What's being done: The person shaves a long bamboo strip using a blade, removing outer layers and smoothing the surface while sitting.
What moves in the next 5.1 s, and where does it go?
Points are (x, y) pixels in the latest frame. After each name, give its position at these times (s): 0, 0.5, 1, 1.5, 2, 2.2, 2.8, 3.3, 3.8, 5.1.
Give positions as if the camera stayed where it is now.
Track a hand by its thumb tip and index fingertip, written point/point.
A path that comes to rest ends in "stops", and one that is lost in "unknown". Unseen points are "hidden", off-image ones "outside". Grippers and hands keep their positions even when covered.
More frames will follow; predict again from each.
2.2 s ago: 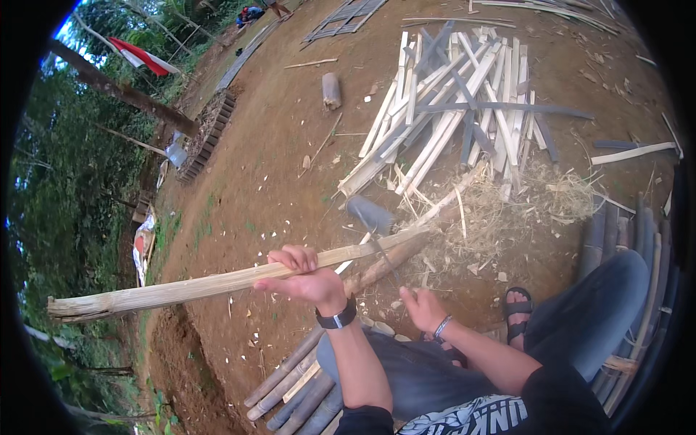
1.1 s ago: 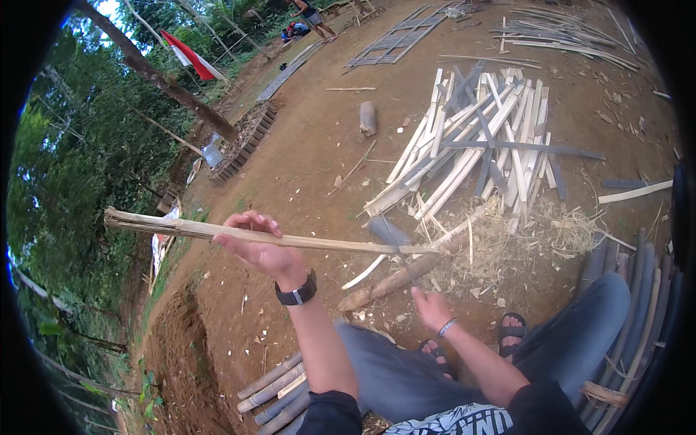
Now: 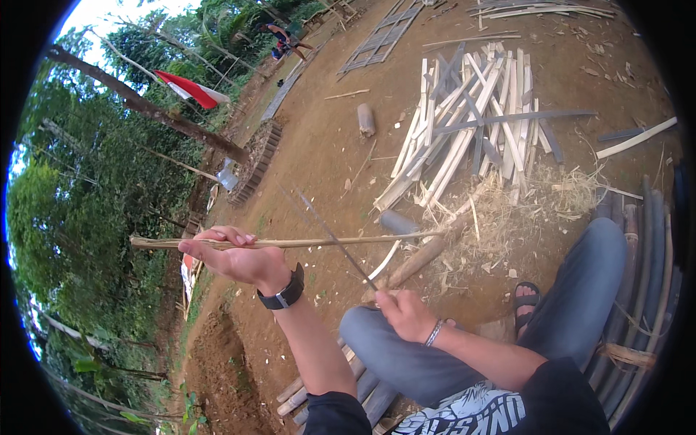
long pale bamboo strip: (285, 244) (290, 248) (289, 252) (295, 250) (299, 242) (299, 243) (289, 253) (295, 243) stops
machete with long dark blade: (343, 248) (355, 247) (378, 247) (376, 253) (384, 250) (413, 247) (387, 243) (382, 246) (421, 241) (406, 243)
left hand: (180, 250)/(218, 241) (176, 262)/(216, 247) (176, 268)/(217, 252) (174, 266)/(217, 252) (170, 256)/(213, 244) (170, 256)/(212, 244) (171, 269)/(208, 256) (170, 254)/(208, 246) (168, 248)/(202, 240) (169, 256)/(206, 247)
right hand: (380, 294)/(393, 316) (383, 292)/(398, 316) (394, 290)/(410, 316) (405, 285)/(419, 309) (408, 284)/(421, 308) (412, 274)/(424, 302) (399, 276)/(414, 303) (406, 279)/(424, 303) (422, 265)/(432, 290) (414, 269)/(428, 294)

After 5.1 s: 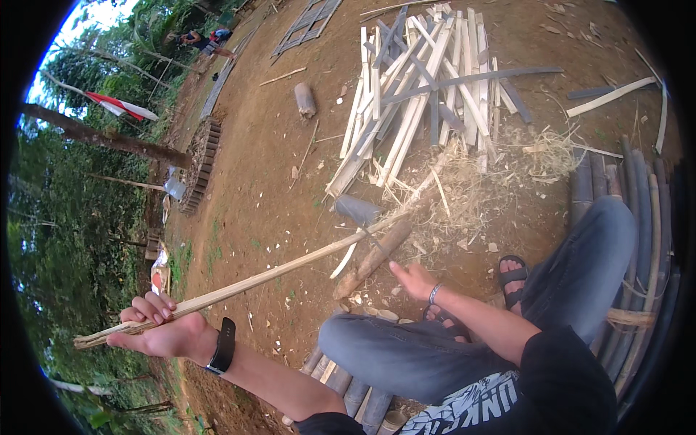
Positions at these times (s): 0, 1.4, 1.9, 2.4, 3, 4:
long pale bamboo strip: (237, 288) (241, 278) (250, 272) (247, 273) (254, 286) (303, 271)
machete with long dark blade: (372, 239) (392, 235) (390, 236) (400, 231) (408, 230) (401, 229)
left hand: (109, 344)/(140, 322) (103, 327)/(134, 307) (98, 327)/(131, 309) (100, 323)/(133, 308) (165, 319)/(183, 295) (255, 277)/(272, 286)
right hand: (386, 269)/(408, 292) (401, 259)/(418, 281) (404, 260)/(420, 281) (408, 253)/(424, 274) (416, 253)/(431, 272) (413, 254)/(425, 277)

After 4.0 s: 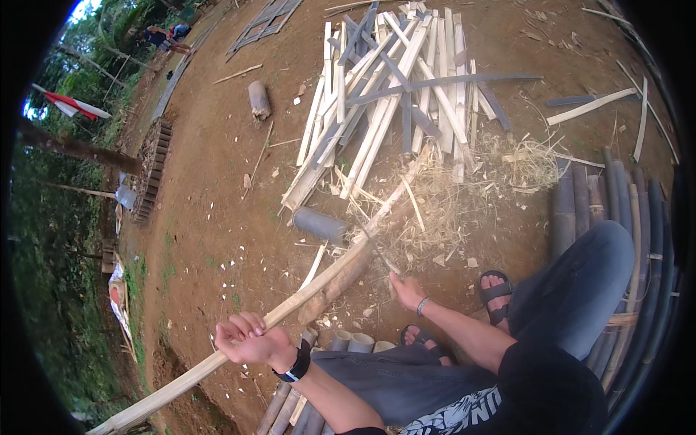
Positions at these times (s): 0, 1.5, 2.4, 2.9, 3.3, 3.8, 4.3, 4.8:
long pale bamboo strip: (272, 318) (208, 320) (212, 241) (265, 256) (301, 237) (303, 197) (310, 201) (324, 193)
machete with long dark blade: (374, 246) (369, 245) (409, 224) (432, 228) (465, 232) (454, 223) (466, 192) (478, 179)
left hand: (214, 328)/(238, 339) (211, 336)/(243, 294) (214, 252)/(248, 240) (257, 273)/(305, 250) (296, 251)/(338, 230) (276, 204)/(319, 194) (285, 210)/(327, 201) (310, 201)/(351, 190)
right hand: (390, 274)/(403, 296) (391, 272)/(402, 294) (428, 251)/(442, 271) (455, 266)/(464, 286) (475, 260)/(478, 285) (466, 253)/(464, 282) (480, 238)/(470, 267) (485, 241)/(475, 275)

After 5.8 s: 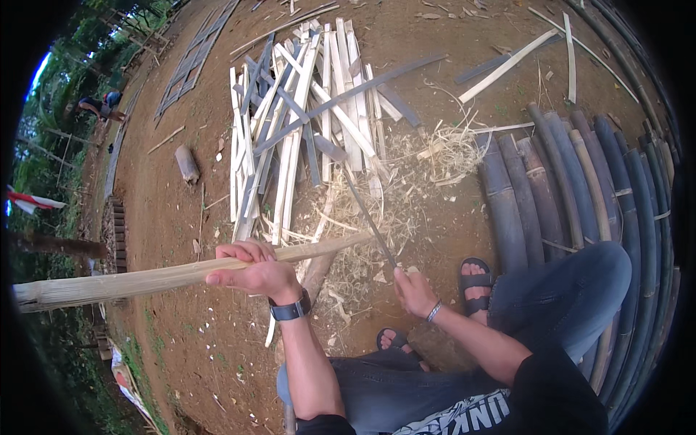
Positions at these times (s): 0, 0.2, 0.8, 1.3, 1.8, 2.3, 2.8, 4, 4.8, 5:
long pale bamboo strip: (207, 270) (206, 261) (199, 248) (205, 236) (199, 243) (199, 247) (200, 248) (218, 294) (238, 285) (239, 284)
machete with long dark blade: (372, 224) (379, 239) (400, 191) (391, 249) (394, 251) (390, 237) (394, 214) (393, 256) (379, 241) (381, 243)
left hand: (204, 285)/(243, 259) (203, 271)/(244, 248) (202, 257)/(243, 240) (204, 250)/(245, 240) (199, 255)/(241, 242) (197, 257)/(237, 244) (198, 259)/(237, 245) (186, 317)/(213, 294) (184, 316)/(210, 301) (184, 317)/(212, 302)
right hand: (397, 273)/(403, 298) (395, 266)/(407, 290) (412, 260)/(412, 287) (408, 274)/(414, 296) (410, 273)/(416, 299) (410, 280)/(420, 300) (412, 273)/(421, 295) (407, 272)/(423, 282) (385, 261)/(399, 284) (388, 263)/(403, 285)

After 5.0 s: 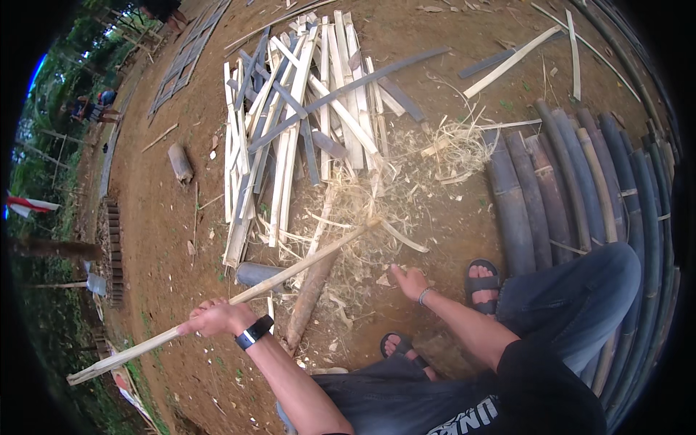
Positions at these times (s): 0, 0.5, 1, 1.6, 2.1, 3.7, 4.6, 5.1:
long pale bamboo strip: (234, 300) (232, 301) (225, 314) (202, 392) (214, 379) (213, 377) (209, 378) (207, 376)
machete with long dark blade: (381, 248) (369, 253) (362, 254) (305, 302) (305, 300) (314, 289) (309, 274) (303, 293)
left hand: (178, 337)/(206, 320) (177, 340)/(203, 319) (183, 351)/(211, 324) (175, 434)/(187, 406) (175, 426)/(188, 400) (177, 429)/(190, 403) (171, 426)/(186, 399) (164, 414)/(187, 396)
right hand: (389, 269)/(405, 290) (386, 269)/(403, 291) (381, 272)/(397, 293) (332, 324)/(361, 335) (340, 313)/(367, 325) (347, 307)/(373, 318) (334, 297)/(356, 321) (336, 311)/(362, 324)

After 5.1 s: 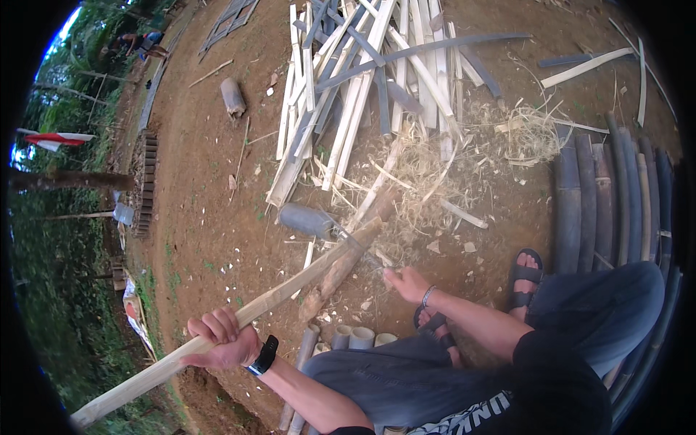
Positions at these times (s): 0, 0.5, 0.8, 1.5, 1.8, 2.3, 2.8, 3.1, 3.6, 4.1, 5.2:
machete with long dark blade: (355, 241) (361, 238) (363, 234) (372, 249) (372, 245) (367, 238) (363, 240) (376, 243) (359, 246) (368, 241) (391, 227)
left hand: (178, 359)/(210, 340) (179, 340)/(210, 341) stops
right hand: (385, 268)/(407, 287) (382, 268)/(397, 294) (387, 267)/(402, 290) (393, 267)/(409, 292) (394, 265)/(414, 283) (399, 265)/(421, 279) (388, 277)/(408, 299) (396, 259)/(411, 286) (380, 276)/(400, 295) (383, 269)/(401, 288) (397, 249)/(413, 273)

